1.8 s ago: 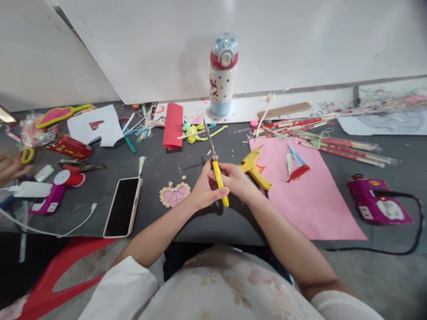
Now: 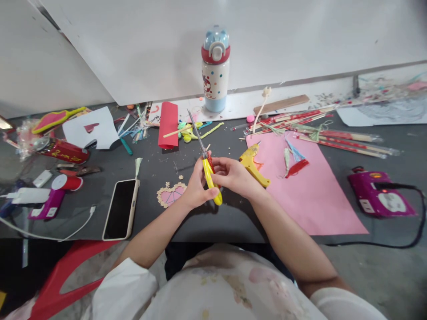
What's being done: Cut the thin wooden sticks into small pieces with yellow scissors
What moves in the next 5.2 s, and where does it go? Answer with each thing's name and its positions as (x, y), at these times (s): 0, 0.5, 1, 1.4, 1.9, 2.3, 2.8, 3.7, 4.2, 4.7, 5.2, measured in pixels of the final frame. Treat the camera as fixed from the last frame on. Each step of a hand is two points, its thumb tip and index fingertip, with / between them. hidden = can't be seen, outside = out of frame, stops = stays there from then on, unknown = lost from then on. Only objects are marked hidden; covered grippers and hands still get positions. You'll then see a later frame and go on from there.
yellow-handled scissors: (206, 160) (207, 161) (207, 161) (207, 161) (209, 159) (211, 159) (209, 159) (211, 160) (218, 155) (212, 162) (213, 161)
thin wooden stick: (177, 132) (178, 132) (177, 134) (178, 134) (176, 137) (177, 149) (173, 146) (176, 152) (179, 148) (182, 150) (185, 151)
left hand: (218, 191)/(212, 152) (220, 193)/(212, 151) (222, 195)/(212, 154) (221, 192)/(212, 154) (212, 186)/(207, 149) (183, 155)/(177, 145) (173, 150)/(176, 143) (180, 150)/(184, 155) (180, 151)/(186, 152) (184, 153)/(185, 154) (187, 155)/(188, 155)
right hand: (207, 177)/(204, 166) (208, 177)/(207, 165) (208, 177)/(208, 168) (208, 176)/(208, 168) (210, 172)/(210, 163) (211, 171)/(214, 160) (211, 172)/(214, 159) (212, 175)/(216, 157) (214, 174)/(222, 156) (212, 182)/(217, 161) (211, 182)/(217, 161)

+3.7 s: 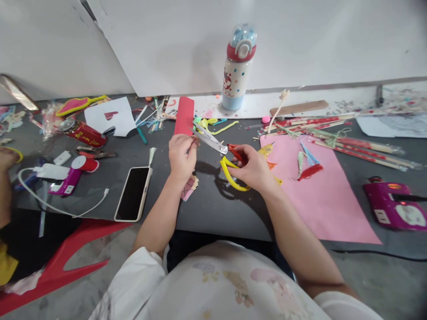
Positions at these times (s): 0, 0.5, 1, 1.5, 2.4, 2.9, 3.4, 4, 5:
thin wooden stick: (193, 142) (197, 138) (199, 141) (203, 141) (204, 145) (202, 148) (194, 141) (200, 146) (198, 146)
left hand: (198, 141)/(200, 146) (199, 140)/(203, 143) (201, 143)/(202, 144) (204, 145)/(205, 145) (205, 146)/(207, 147) (156, 134)/(141, 124) (194, 142)/(199, 142) (203, 147)/(204, 150) (202, 145)/(200, 154)
right hand: (225, 168)/(231, 151) (227, 167)/(237, 151) (225, 175)/(231, 155) (225, 174)/(231, 155) (223, 172)/(229, 160) stops

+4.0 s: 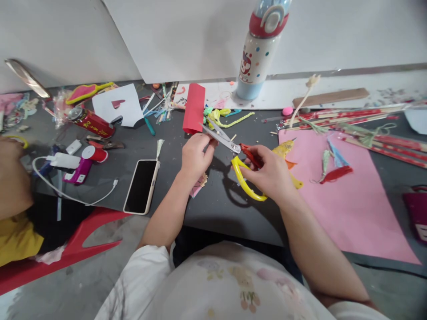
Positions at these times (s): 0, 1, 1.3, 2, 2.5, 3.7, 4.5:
left hand: (215, 141)/(215, 144) (214, 140)/(211, 150) (212, 138)/(214, 141) (216, 140)/(212, 156) stops
right hand: (236, 167)/(242, 154) (234, 170)/(242, 156) (236, 169)/(242, 162) (234, 170)/(243, 155) (235, 170)/(243, 159) (234, 172)/(242, 155) (235, 169)/(251, 164)

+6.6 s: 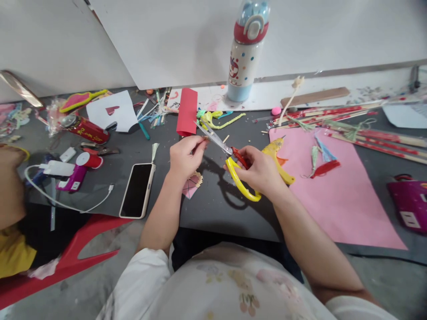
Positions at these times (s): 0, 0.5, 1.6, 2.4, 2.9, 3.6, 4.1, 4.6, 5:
yellow-handled scissors: (230, 155) (243, 145) (225, 153) (227, 151) stops
thin wooden stick: (204, 140) (220, 126) (192, 126) (193, 127) (196, 136) (196, 142) (200, 140) stops
left hand: (206, 141)/(207, 142) (238, 166)/(229, 141) (252, 187)/(230, 140) (247, 184)/(227, 137) (204, 142)/(200, 134) (199, 138)/(200, 141) (201, 139)/(201, 139) (205, 140)/(207, 141) (204, 141)/(205, 138)
right hand: (228, 168)/(238, 163) (232, 154)/(240, 151) (221, 168)/(224, 159) (223, 164)/(227, 155) (228, 162)/(239, 155) (223, 170)/(232, 153) stops

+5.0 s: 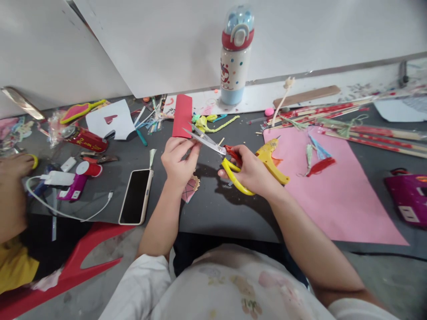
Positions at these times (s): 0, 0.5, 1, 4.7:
yellow-handled scissors: (224, 155) (225, 155) (225, 156) (233, 180)
thin wooden stick: (195, 145) (196, 144) (197, 142) (190, 135)
left hand: (198, 145)/(199, 143) (197, 144)/(199, 142) (199, 144)/(199, 141) (242, 137)/(226, 157)
right hand: (220, 174)/(228, 153) (221, 172)/(228, 155) (220, 168)/(234, 163) (214, 164)/(216, 167)

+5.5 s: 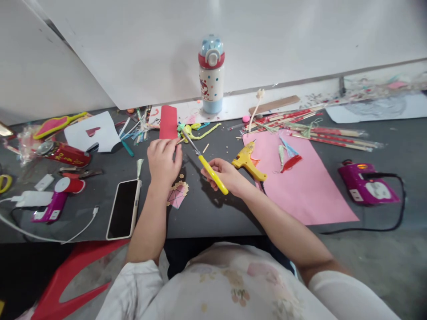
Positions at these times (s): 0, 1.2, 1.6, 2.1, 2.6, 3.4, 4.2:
yellow-handled scissors: (201, 157) (205, 161) (205, 160) (206, 161) stops
thin wooden stick: (180, 141) (178, 152) (182, 153) (182, 153) (182, 152) (182, 153) (181, 156)
left hand: (180, 148)/(181, 140) (181, 150)/(184, 157) (186, 152)/(187, 160) (185, 152)/(186, 161) (184, 153)/(187, 157) (184, 153)/(186, 157) (183, 155)/(185, 162)
right hand: (198, 173)/(207, 171) (204, 173)/(212, 164) (203, 176)/(212, 160) (204, 173)/(213, 164) stops

